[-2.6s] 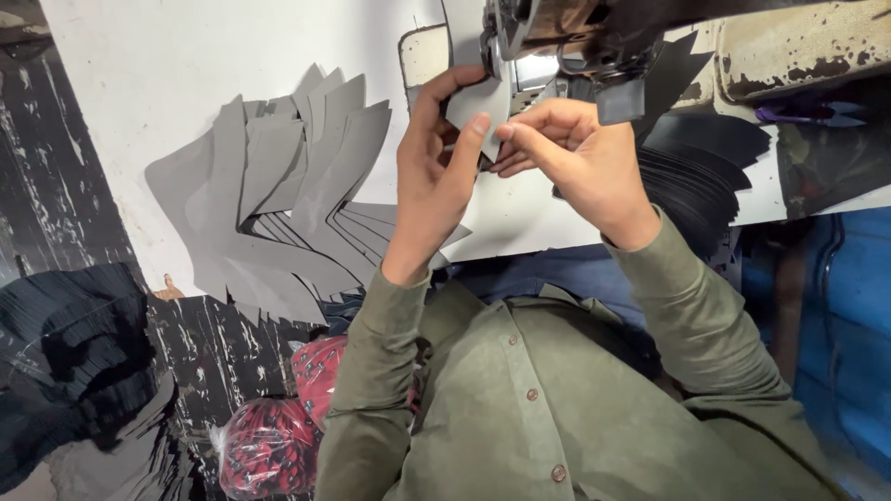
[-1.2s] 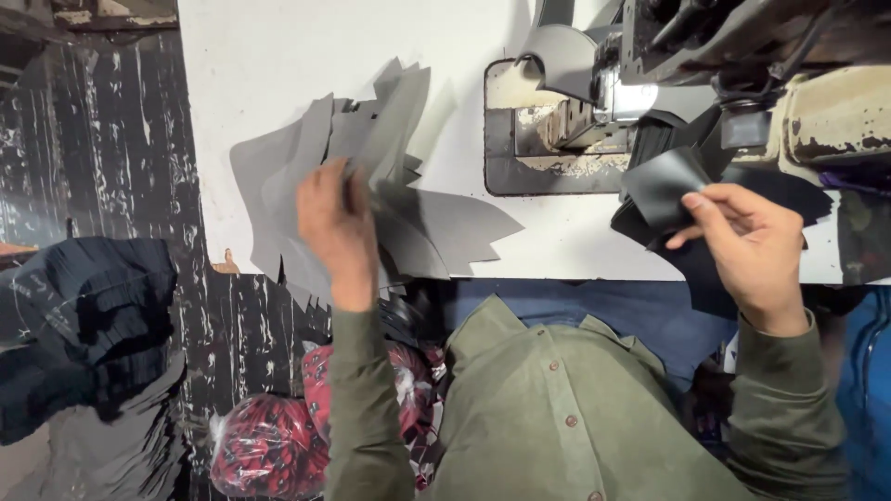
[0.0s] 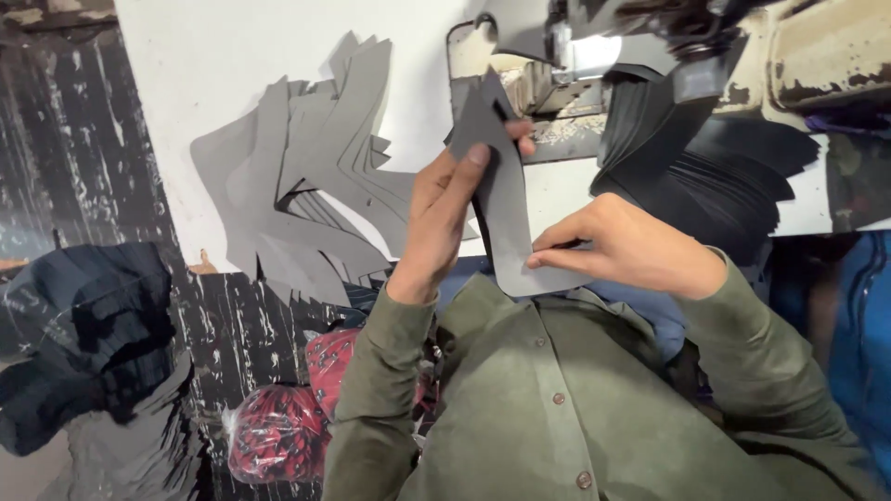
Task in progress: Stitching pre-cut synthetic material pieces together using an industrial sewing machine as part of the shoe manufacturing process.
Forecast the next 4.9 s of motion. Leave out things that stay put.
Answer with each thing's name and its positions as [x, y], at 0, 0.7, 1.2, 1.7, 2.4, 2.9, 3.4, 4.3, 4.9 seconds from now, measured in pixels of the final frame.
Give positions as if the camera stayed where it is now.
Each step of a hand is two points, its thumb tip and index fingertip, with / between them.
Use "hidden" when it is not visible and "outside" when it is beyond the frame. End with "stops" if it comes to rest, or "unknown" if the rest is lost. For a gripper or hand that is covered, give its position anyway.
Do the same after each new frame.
gray curved synthetic piece: [504, 202] [528, 160] [538, 137] [558, 122] [606, 45] [587, 66] [568, 52] outside outside
black curved synthetic piece: [480, 216] [495, 122] [493, 103] hidden hidden hidden hidden hidden hidden
left hand: [478, 150]/[516, 136] [541, 111]/[542, 75] [539, 97]/[524, 47] [531, 99]/[515, 55] [531, 84]/[517, 41] [530, 65]/[520, 24] [519, 103]/[517, 55] [516, 25]/outside [348, 170]/[319, 154]
right hand: [539, 261]/[532, 255] [507, 245]/[502, 243] [524, 215]/[521, 214] [555, 162]/[552, 160] [598, 82]/[609, 67] [557, 124]/[554, 120] [561, 108]/[553, 110] [610, 109]/[609, 99] [694, 150]/[725, 166]

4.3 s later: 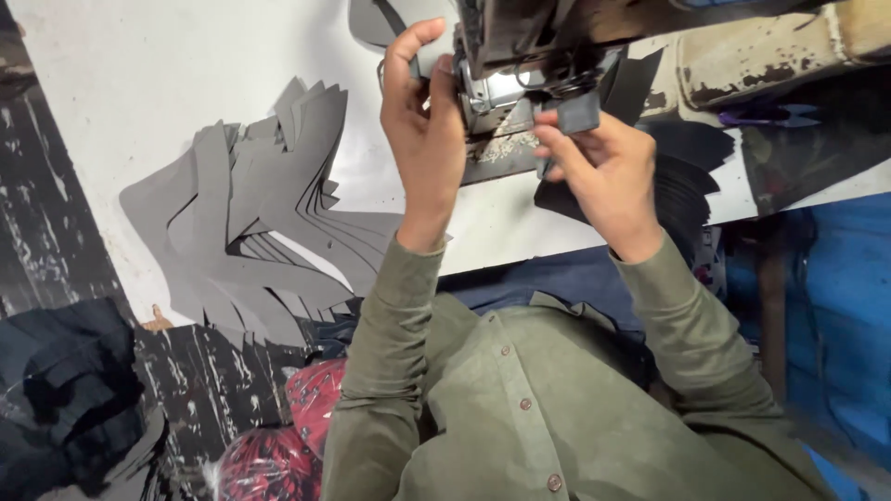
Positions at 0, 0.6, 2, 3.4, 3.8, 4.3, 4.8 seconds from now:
gray curved synthetic piece: [425, 35] [430, 59] [430, 59] [430, 59] hidden hidden hidden
gray curved synthetic piece: hidden [303, 178] [479, 189] [475, 171] [486, 142] [475, 150] [461, 138]
black curved synthetic piece: hidden [648, 152] [443, 178] [425, 108] [426, 119] [427, 131] [427, 143]
left hand: [442, 66]/[438, 38] [305, 210]/[274, 199] [473, 169]/[469, 126] [477, 172]/[454, 135] [473, 154]/[449, 119] [446, 104]/[441, 65] [452, 155]/[442, 113]
right hand: [542, 135]/[542, 125] [635, 159]/[665, 171] [476, 274]/[475, 269] [497, 175]/[499, 168] [524, 132]/[529, 118] [494, 166]/[494, 162] [488, 153]/[486, 152]

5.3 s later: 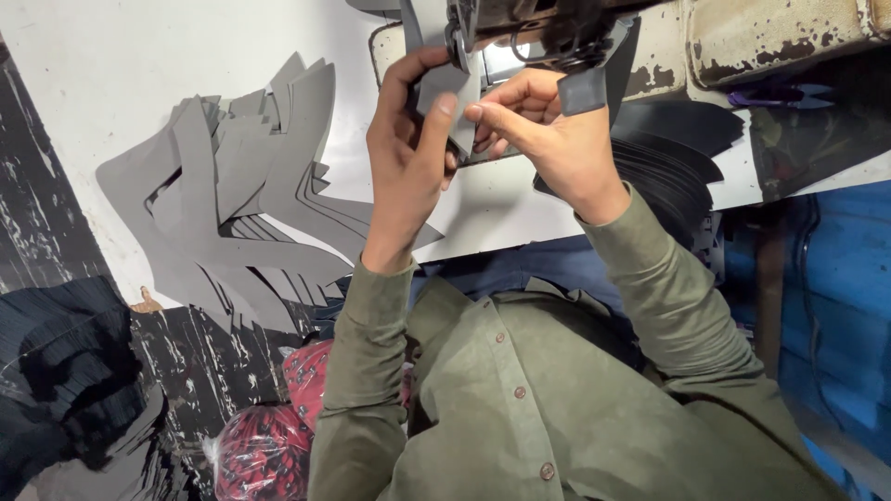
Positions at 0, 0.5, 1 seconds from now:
gray curved synthetic piece: [445, 90] [445, 71] outside
left hand: [449, 100]/[441, 55] [449, 86]/[447, 44] [445, 44]/[449, 8]
right hand: [482, 108]/[481, 112] [485, 102]/[478, 103] [533, 113]/[525, 105]

